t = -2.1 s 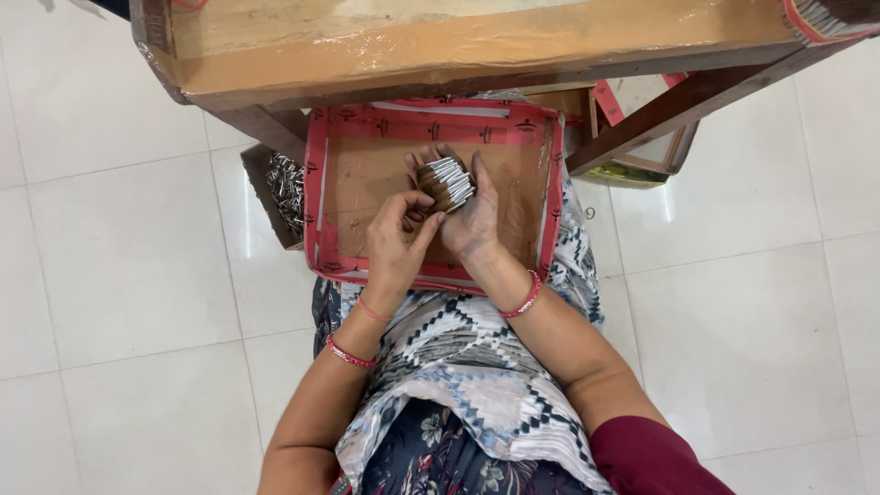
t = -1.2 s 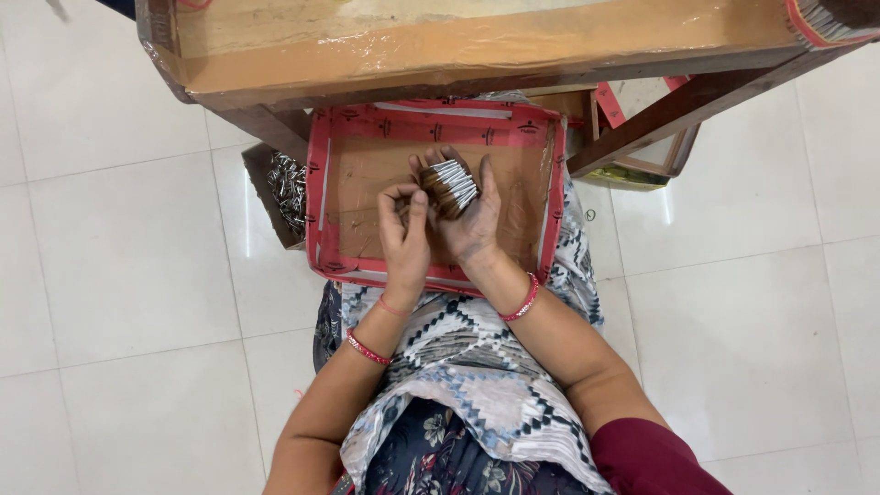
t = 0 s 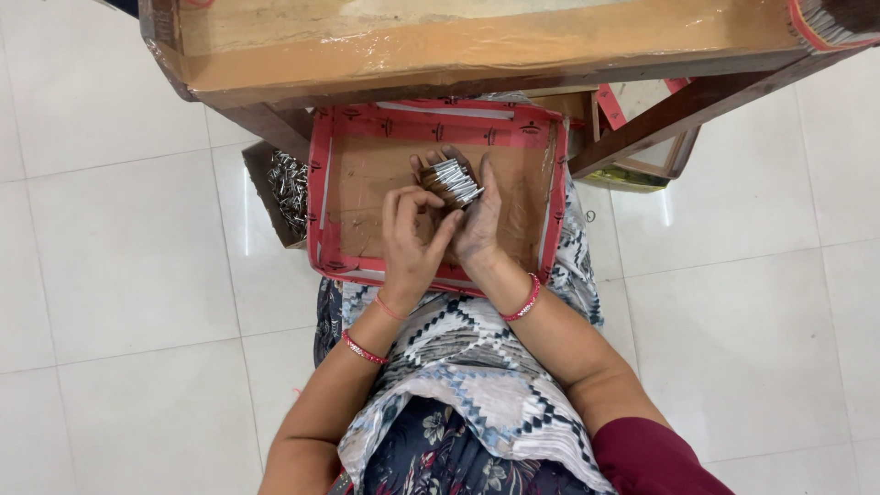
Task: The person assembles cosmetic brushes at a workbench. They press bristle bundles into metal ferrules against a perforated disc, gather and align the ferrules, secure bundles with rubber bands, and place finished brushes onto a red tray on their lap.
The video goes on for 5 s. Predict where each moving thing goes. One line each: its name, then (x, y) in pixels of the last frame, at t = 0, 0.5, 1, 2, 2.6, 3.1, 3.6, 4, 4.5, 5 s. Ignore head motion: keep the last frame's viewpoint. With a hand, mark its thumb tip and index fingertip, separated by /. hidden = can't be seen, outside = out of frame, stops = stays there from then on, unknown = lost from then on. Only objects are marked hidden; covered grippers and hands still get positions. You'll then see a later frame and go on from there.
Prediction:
left hand: (453, 211)/(434, 202) (416, 182)/(411, 163) (407, 157)/(409, 118) (418, 167)/(415, 124) (472, 163)/(460, 133) (470, 162)/(459, 135) (470, 162)/(461, 137) (474, 171)/(463, 138) (475, 169)/(463, 135) (472, 161)/(462, 131)

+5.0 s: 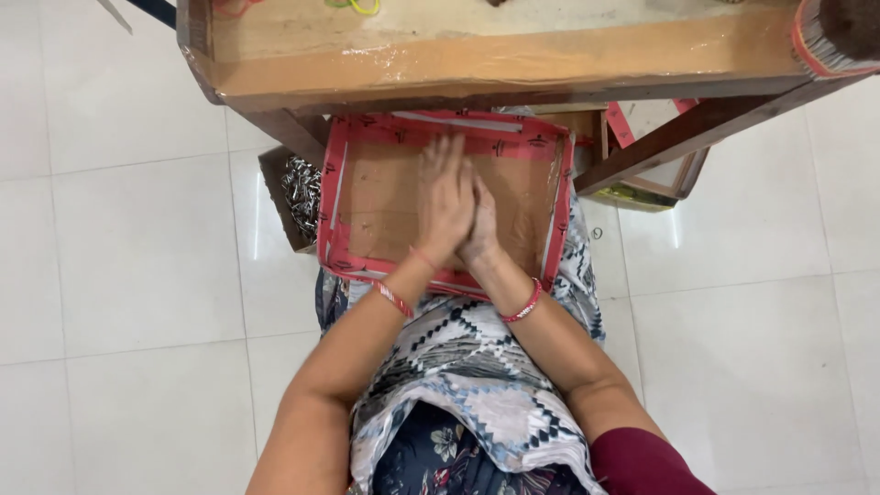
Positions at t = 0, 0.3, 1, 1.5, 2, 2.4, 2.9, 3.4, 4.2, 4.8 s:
left hand: (474, 166)/(464, 137) (480, 176)/(467, 143) (468, 157)/(457, 127) (457, 153)/(461, 135) (442, 225)/(433, 207) (431, 216)/(427, 208) (443, 203)/(440, 192) (420, 165)/(423, 139) (430, 179)/(426, 164) (452, 212)/(446, 193)

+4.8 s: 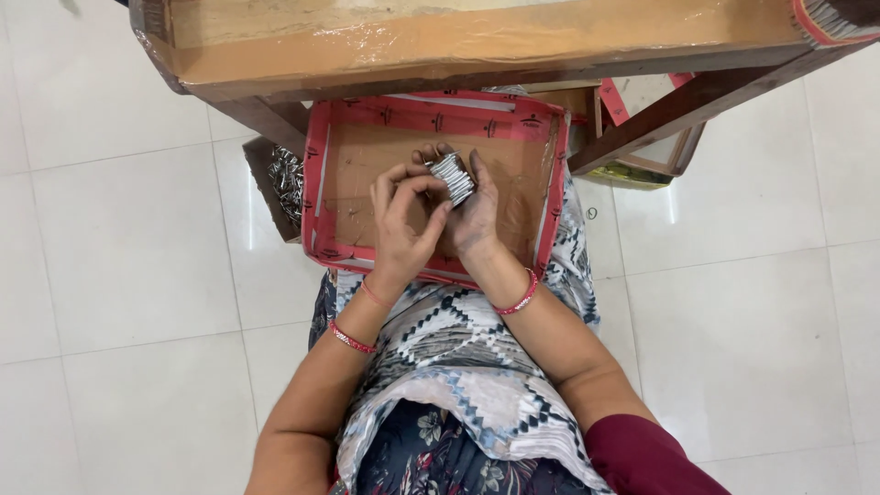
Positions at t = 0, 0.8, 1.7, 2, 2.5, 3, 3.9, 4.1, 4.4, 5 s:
bundle of brush heads with silver ferrules: (450, 180) (443, 179) (442, 186) (440, 189) (444, 188) (522, 171) (456, 192) (454, 196) (456, 194) hidden
left hand: (444, 203)/(437, 183) (438, 209)/(427, 199) (407, 152)/(404, 126) (395, 149)/(398, 118) (407, 150)/(407, 114) (473, 172)/(488, 140) (431, 182)/(429, 158) (420, 157)/(421, 136) (417, 139)/(427, 118) (478, 168)/(474, 134)
right hand: (475, 153)/(444, 149) (476, 155)/(438, 147) (463, 161)/(439, 154) (470, 159)/(442, 158) (463, 158)/(444, 159) (554, 140)/(539, 139) (480, 164)/(464, 162) (473, 168)/(460, 164) (478, 166)/(458, 162) (483, 165)/(459, 139)

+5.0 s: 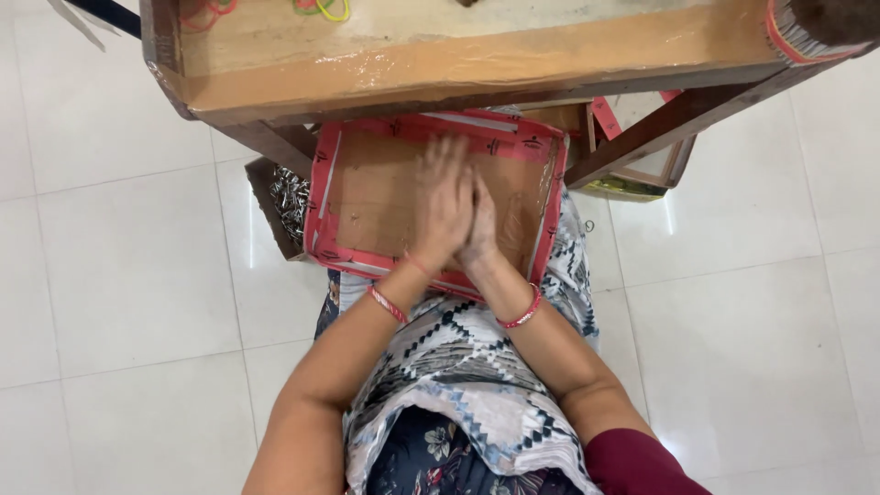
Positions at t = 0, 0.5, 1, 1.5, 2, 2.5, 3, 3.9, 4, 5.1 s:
left hand: (473, 175)/(469, 143) (467, 171)/(462, 141) (464, 166)/(458, 136) (460, 163)/(456, 135) (462, 162)/(453, 133) (458, 159)/(447, 132) (452, 155)/(444, 128) (470, 168)/(459, 134) (467, 160)/(458, 131) (469, 151)/(465, 128)

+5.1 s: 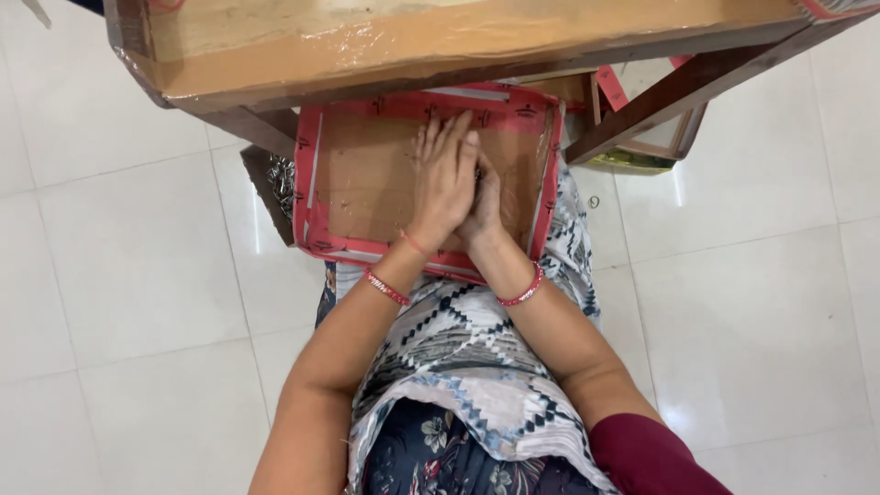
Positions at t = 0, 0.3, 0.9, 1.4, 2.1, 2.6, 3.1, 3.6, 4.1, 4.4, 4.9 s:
left hand: (471, 146)/(467, 122) (425, 184)/(423, 162) (437, 204)/(430, 199) (421, 217)/(419, 206) (433, 200)/(422, 185) (425, 203)/(421, 193) (437, 198)/(440, 187) (438, 195)/(437, 182) (439, 204)/(429, 201) (438, 204)/(425, 200) (433, 194)/(404, 164)

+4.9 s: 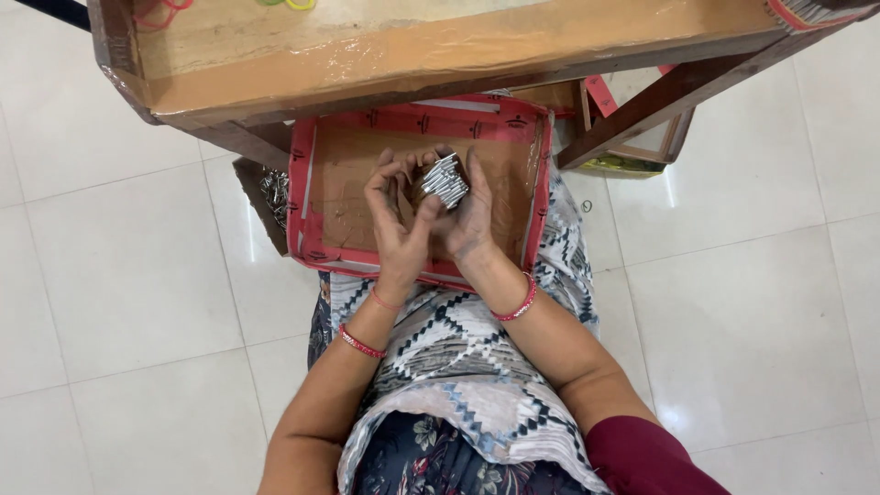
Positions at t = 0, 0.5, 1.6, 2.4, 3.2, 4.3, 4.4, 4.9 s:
left hand: (426, 194)/(397, 163) (379, 157)/(387, 129) (448, 155)/(446, 121) (467, 164)/(466, 130) (462, 151)/(460, 120) (455, 133)/(452, 108) (470, 148)/(469, 117) (477, 154)/(475, 124)
right hand: (472, 151)/(443, 151) (459, 156)/(433, 149) (451, 160)/(423, 147) (466, 163)/(454, 131) (473, 149)/(441, 132) (479, 150)/(456, 136) (474, 145)/(451, 137) (487, 150)/(460, 137)

